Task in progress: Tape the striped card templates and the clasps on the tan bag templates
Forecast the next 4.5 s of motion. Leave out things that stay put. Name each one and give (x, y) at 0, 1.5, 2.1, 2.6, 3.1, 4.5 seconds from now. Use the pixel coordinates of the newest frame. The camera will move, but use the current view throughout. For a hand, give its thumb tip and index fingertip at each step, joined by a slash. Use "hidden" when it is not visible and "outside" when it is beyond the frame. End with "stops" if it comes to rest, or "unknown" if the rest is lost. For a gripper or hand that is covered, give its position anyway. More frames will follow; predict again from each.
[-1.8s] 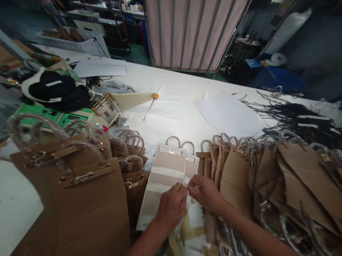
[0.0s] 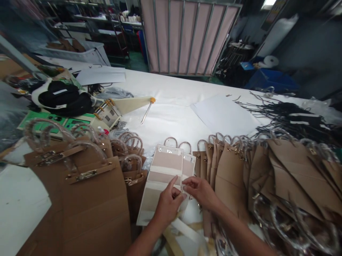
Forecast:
tape strip with yellow backing: (182, 228) (174, 208) (172, 199) (172, 202) (183, 237) (177, 219)
left hand: (183, 194)/(179, 178) (173, 181)/(175, 185) (171, 178)/(172, 182) (173, 181)/(172, 181) (184, 200)/(185, 203) (174, 189)/(177, 193)
right hand: (184, 188)/(183, 186) (177, 170)/(177, 173) (169, 150)/(169, 147) (176, 152)/(176, 150) (187, 200)/(186, 200) (179, 169)/(178, 172)

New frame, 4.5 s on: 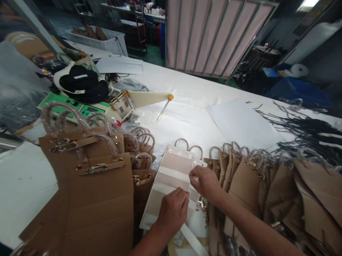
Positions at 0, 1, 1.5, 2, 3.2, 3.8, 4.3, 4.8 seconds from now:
striped bag template with tan back: (169, 189) (169, 189) (178, 190) (199, 232) (190, 228) stops
tape strip with yellow backing: (188, 235) (178, 211) (181, 221) outside outside outside (194, 236) (194, 234)
left hand: (185, 198)/(189, 204) (179, 187)/(180, 190) (184, 204)/(182, 205) outside/(200, 248) outside (211, 238)/(208, 247) (192, 206)/(192, 212) (192, 205)/(192, 211)
right hand: (192, 176)/(191, 179) (181, 151)/(184, 143) (205, 178)/(201, 175) outside/(234, 241) outside (220, 231)/(220, 236) (204, 165)/(203, 168) (205, 165)/(205, 163)

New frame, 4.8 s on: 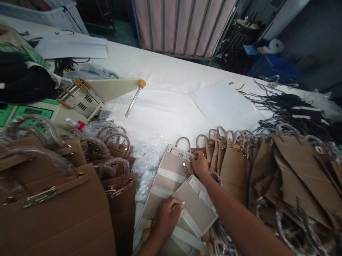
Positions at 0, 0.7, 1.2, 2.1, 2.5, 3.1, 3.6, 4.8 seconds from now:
tape strip with yellow backing: (184, 235) (187, 242) outside outside outside outside outside outside
left hand: (181, 204)/(181, 209) (182, 208)/(181, 213) (194, 247)/(189, 253) outside outside outside outside/(197, 235) (183, 222)/(187, 221)
right hand: (192, 158)/(192, 155) (194, 156)/(191, 156) (195, 255)/(193, 250) outside outside outside outside/(207, 237) (190, 216)/(189, 221)

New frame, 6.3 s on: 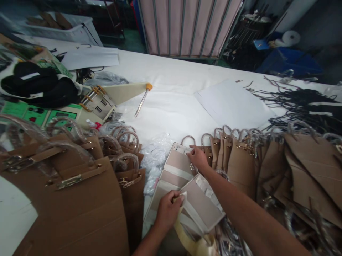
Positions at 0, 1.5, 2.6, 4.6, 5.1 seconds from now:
tape strip with yellow backing: (184, 235) (196, 240) (184, 225) outside outside
left hand: (183, 196)/(184, 201) (184, 212)/(188, 216) (181, 193)/(180, 200) outside outside
right hand: (189, 153)/(189, 147) (193, 202)/(191, 205) (176, 147)/(179, 144) outside unknown

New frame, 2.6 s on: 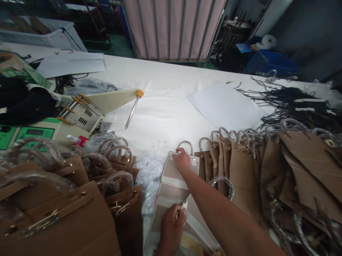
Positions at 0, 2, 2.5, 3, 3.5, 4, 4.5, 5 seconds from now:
striped bag template with tan back: (199, 231) (199, 231) (199, 231) (199, 231) (188, 249) (187, 208) (227, 218) (227, 194)
striped bag template with tan back: (172, 193) (172, 193) (172, 193) (172, 193) (172, 193) (163, 237) hidden hidden
tape strip with yellow backing: (190, 242) outside outside outside stops
left hand: (184, 210)/(184, 218) outside outside outside (165, 243)/(154, 225) (177, 231)/(176, 219) outside outside
right hand: (174, 155)/(177, 151) outside unknown

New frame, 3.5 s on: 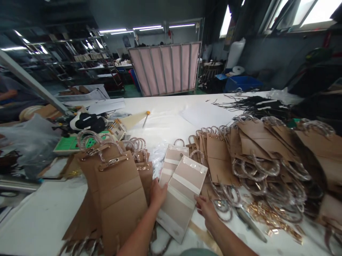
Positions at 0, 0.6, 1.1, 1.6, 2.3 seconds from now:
striped bag template with tan back: (182, 197) (179, 171) (198, 166) (204, 162) (210, 158)
striped bag template with tan back: (170, 165) (165, 191) hidden hidden hidden
stack of tan bag templates: (215, 160) (215, 160) (215, 160) (215, 160) (202, 167)
left hand: (165, 183)/(159, 178) (169, 169)/(170, 171) (216, 187)/(214, 174) (191, 197)/(193, 195) (196, 152)/(192, 156)
right hand: (194, 194)/(197, 196) (188, 163)/(188, 161) (203, 157)/(203, 157) unknown

